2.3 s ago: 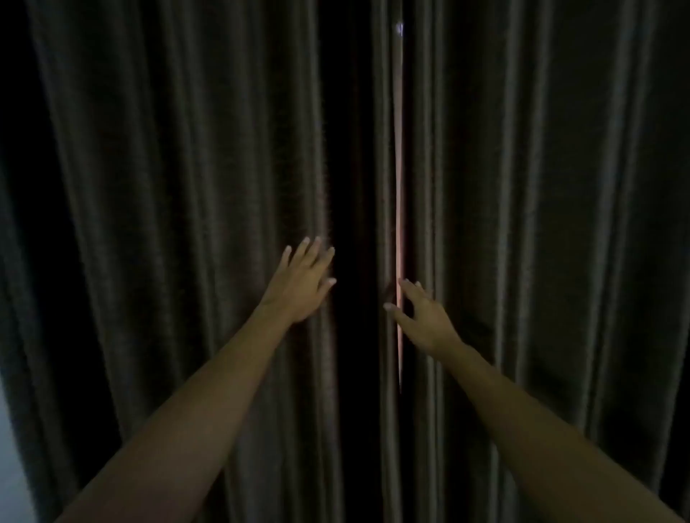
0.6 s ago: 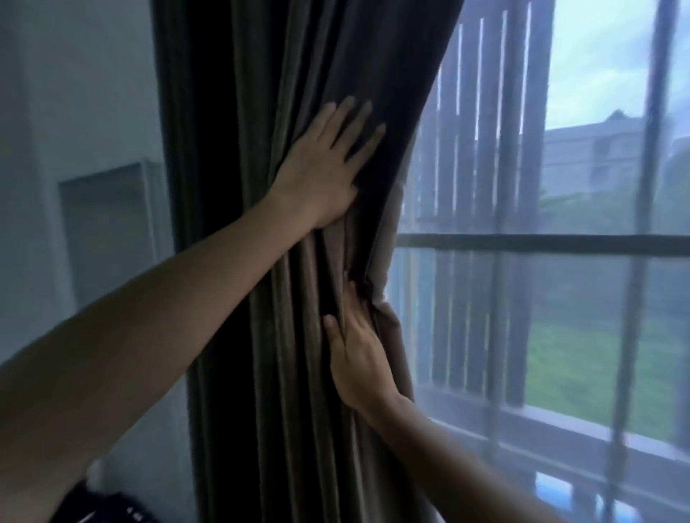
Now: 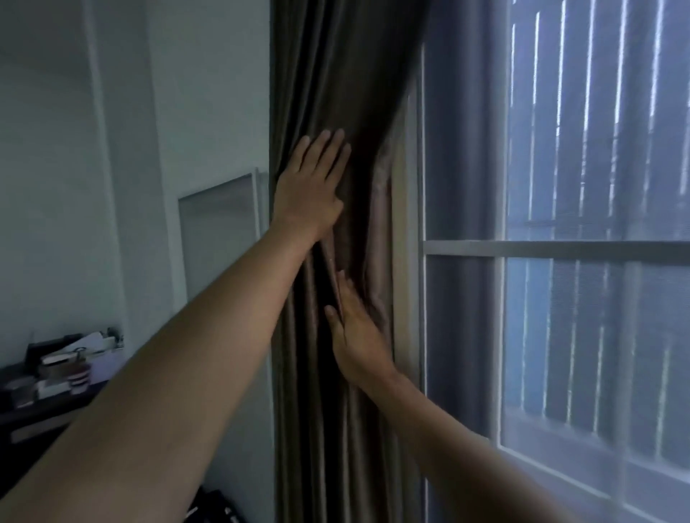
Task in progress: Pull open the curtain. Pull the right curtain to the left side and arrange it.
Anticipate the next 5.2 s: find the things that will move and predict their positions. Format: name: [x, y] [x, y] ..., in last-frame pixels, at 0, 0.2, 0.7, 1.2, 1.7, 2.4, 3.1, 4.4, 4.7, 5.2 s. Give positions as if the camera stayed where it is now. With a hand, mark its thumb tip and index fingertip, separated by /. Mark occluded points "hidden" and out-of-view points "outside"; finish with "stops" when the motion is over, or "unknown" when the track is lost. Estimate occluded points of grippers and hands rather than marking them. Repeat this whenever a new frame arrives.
brown curtain panel: [336, 248] [303, 252] [330, 269] [481, 230] hidden hidden hidden hidden hidden hidden
left hand: [336, 189]/[344, 139] [306, 202]/[307, 156] [339, 227]/[338, 174] outside unknown
right hand: [328, 307]/[338, 273] [310, 304]/[316, 278] [359, 359]/[364, 310] outside unknown

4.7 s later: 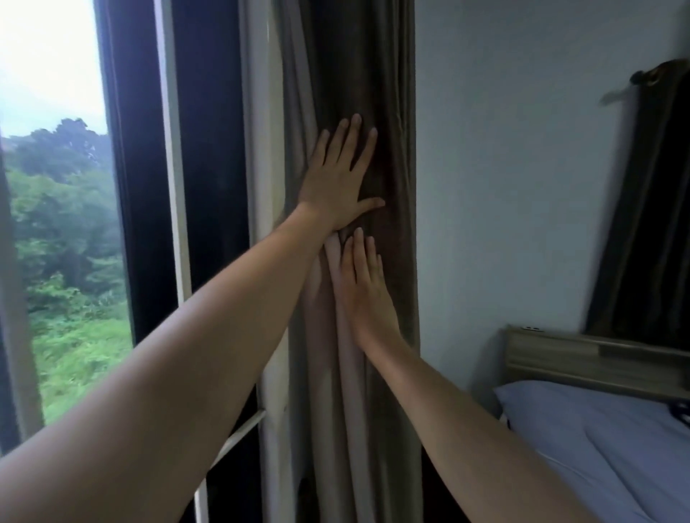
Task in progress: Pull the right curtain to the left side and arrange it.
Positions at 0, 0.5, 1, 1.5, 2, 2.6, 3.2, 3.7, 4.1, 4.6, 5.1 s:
brown curtain panel: [361, 232] [343, 276] [308, 332] [309, 349] [296, 414] [281, 447] [305, 454] [306, 469] [300, 435] [299, 437] [311, 445]
left hand: [383, 200]/[370, 129] [364, 180]/[358, 113] [367, 109]/[333, 31] [305, 190]/[281, 26] [233, 457]/[237, 335] [217, 498]/[230, 396] [233, 499]/[241, 398] [271, 490]/[242, 484] [243, 491]/[231, 479] [220, 511]/[243, 436] [271, 480]/[264, 421]
right hand: [351, 289]/[354, 239] [313, 356]/[322, 297] [391, 422]/[365, 397] [419, 272]/[409, 239] [324, 305]/[351, 252] outside/[298, 455] outside outside outside/[302, 492] [308, 475]/[347, 400] outside

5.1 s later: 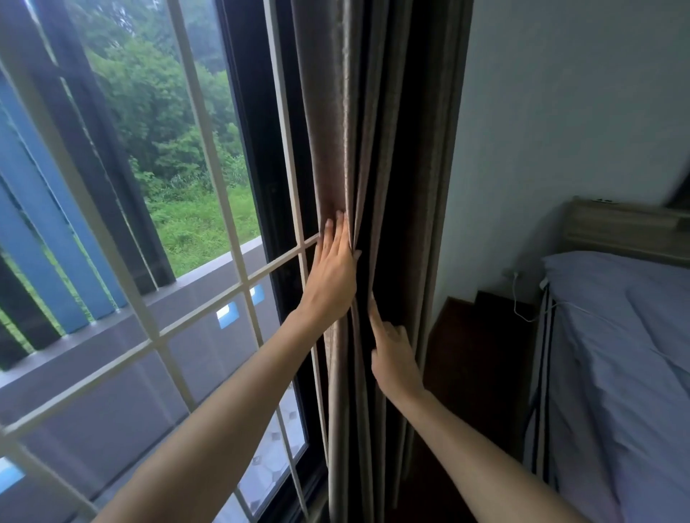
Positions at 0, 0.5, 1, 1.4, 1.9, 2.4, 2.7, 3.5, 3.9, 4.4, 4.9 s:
brown curtain panel: [377, 226] [381, 229] [381, 212] [380, 216] [378, 222] [382, 230] [386, 238] [385, 220] [384, 227] [393, 235] [392, 234]
left hand: [349, 250]/[343, 213] [364, 252]/[345, 219] [349, 255]/[336, 211] [352, 257]/[343, 211] [360, 247]/[345, 210] [373, 245]/[352, 211] [366, 259]/[355, 211] [364, 255]/[354, 209] [366, 254]/[354, 209] [385, 242]/[362, 212] [372, 252]/[356, 213]
right hand: [376, 342]/[375, 294] [355, 369]/[359, 316] [397, 290]/[408, 260] [397, 254]/[419, 216] [383, 331]/[389, 286] [366, 352]/[362, 322] [361, 365]/[356, 344] [409, 275]/[417, 241] [389, 334]/[384, 294] [386, 357]/[379, 312] [413, 297]/[414, 270]

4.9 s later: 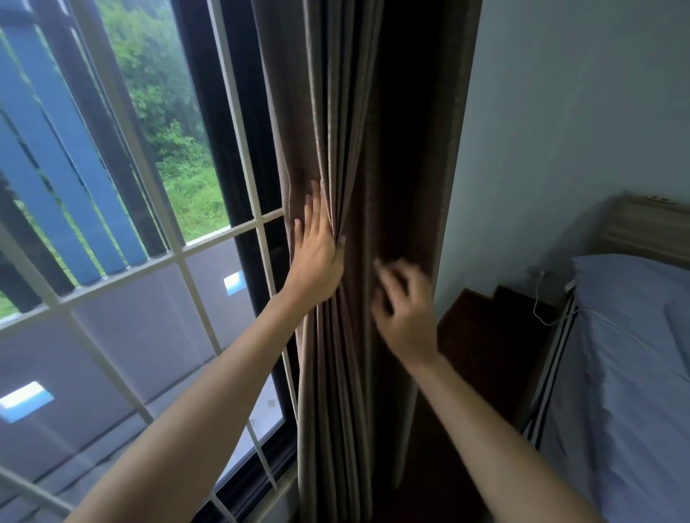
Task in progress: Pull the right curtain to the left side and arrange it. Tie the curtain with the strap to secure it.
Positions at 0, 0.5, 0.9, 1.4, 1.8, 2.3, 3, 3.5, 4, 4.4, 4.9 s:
brown curtain panel: [361, 216] [354, 216] [345, 215] [344, 212] [341, 208] [347, 221] [355, 219] [353, 211] [354, 195] [352, 187] [338, 202]
left hand: [338, 234]/[321, 188] [336, 235]/[321, 186] [341, 233]/[326, 187] [359, 232]/[333, 187] [353, 246]/[334, 188] [356, 250]/[340, 191] [371, 284]/[344, 241] [347, 311]/[322, 283] [361, 310]/[351, 295] [359, 296]/[353, 293] [370, 299]/[351, 283]
right hand: [381, 289]/[384, 259] [409, 240]/[425, 201] [376, 300]/[384, 269] [361, 340]/[357, 304] [327, 337]/[336, 318] [355, 333]/[360, 347] [370, 343]/[369, 349] [370, 338]/[369, 343] [350, 322]/[349, 317] [358, 302]/[359, 290] [352, 308]/[347, 309]

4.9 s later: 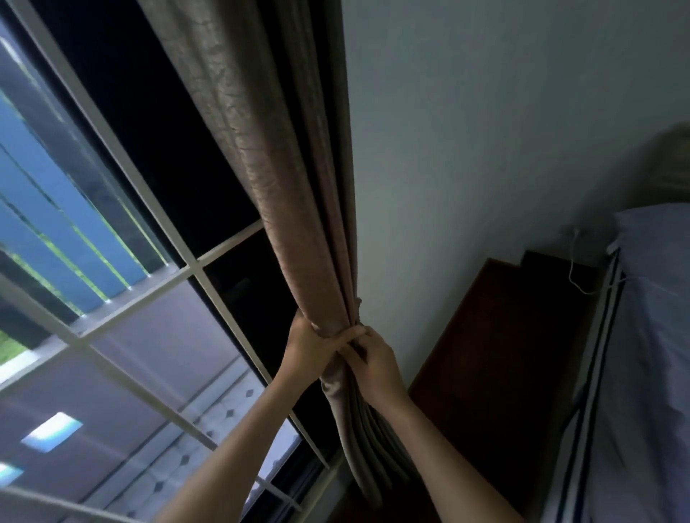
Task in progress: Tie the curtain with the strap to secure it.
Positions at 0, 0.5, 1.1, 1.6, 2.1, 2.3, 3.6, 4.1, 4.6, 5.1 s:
brown curtain panel: [310, 210] [291, 229] [294, 234] [305, 219] [320, 227] [322, 227] [321, 218] [324, 227] [319, 231] [321, 221]
brown fabric tieback strap: hidden [361, 341] [368, 342] [370, 358] [339, 415] [319, 427] [315, 430] [331, 439] [307, 371] [345, 354]
left hand: [362, 331]/[339, 309] [344, 315]/[314, 306] [340, 311]/[317, 303] [345, 312]/[324, 308] [353, 316]/[336, 314] [356, 319]/[340, 318] [367, 342]/[340, 308] [329, 377]/[326, 372] [296, 354]/[309, 339] [368, 358]/[354, 332]
right hand: [344, 341]/[339, 341] [364, 333]/[355, 327] [365, 324]/[366, 331] [361, 360]/[365, 356] [344, 371]/[335, 376] [358, 369]/[345, 363] [341, 347]/[353, 349] [346, 348]/[356, 346] [336, 348]/[348, 340] [365, 352]/[359, 328]

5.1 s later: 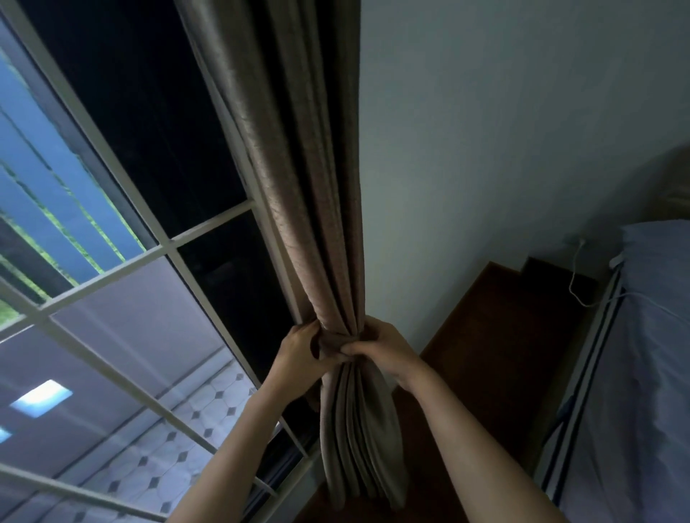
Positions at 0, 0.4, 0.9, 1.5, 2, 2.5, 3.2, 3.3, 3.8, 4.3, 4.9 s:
brown curtain panel: [310, 210] [309, 213] [303, 206] [304, 206] [293, 199] [299, 205] [304, 218] [298, 227] [293, 233] stops
brown fabric tieback strap: [323, 347] [353, 347] [346, 343] [358, 305] [360, 283] [385, 295] [363, 382] [353, 389] [332, 403] [302, 378] [283, 386]
left hand: [346, 354]/[335, 326] [361, 345]/[344, 322] [352, 344]/[335, 323] [346, 352]/[335, 329] [342, 354]/[330, 328] [341, 355]/[333, 331] [328, 364]/[320, 377] [338, 366]/[329, 394] [319, 377]/[312, 387] [279, 395]/[283, 404] [235, 399]/[250, 389]
right hand: [345, 347]/[341, 322] [369, 336]/[356, 321] [343, 311]/[339, 317] [347, 296]/[342, 302] [356, 278]/[363, 261] [402, 288]/[417, 273] [350, 417]/[351, 378] [342, 422]/[345, 380] [371, 387]/[363, 387] [309, 375]/[306, 372] [286, 391]/[293, 375]

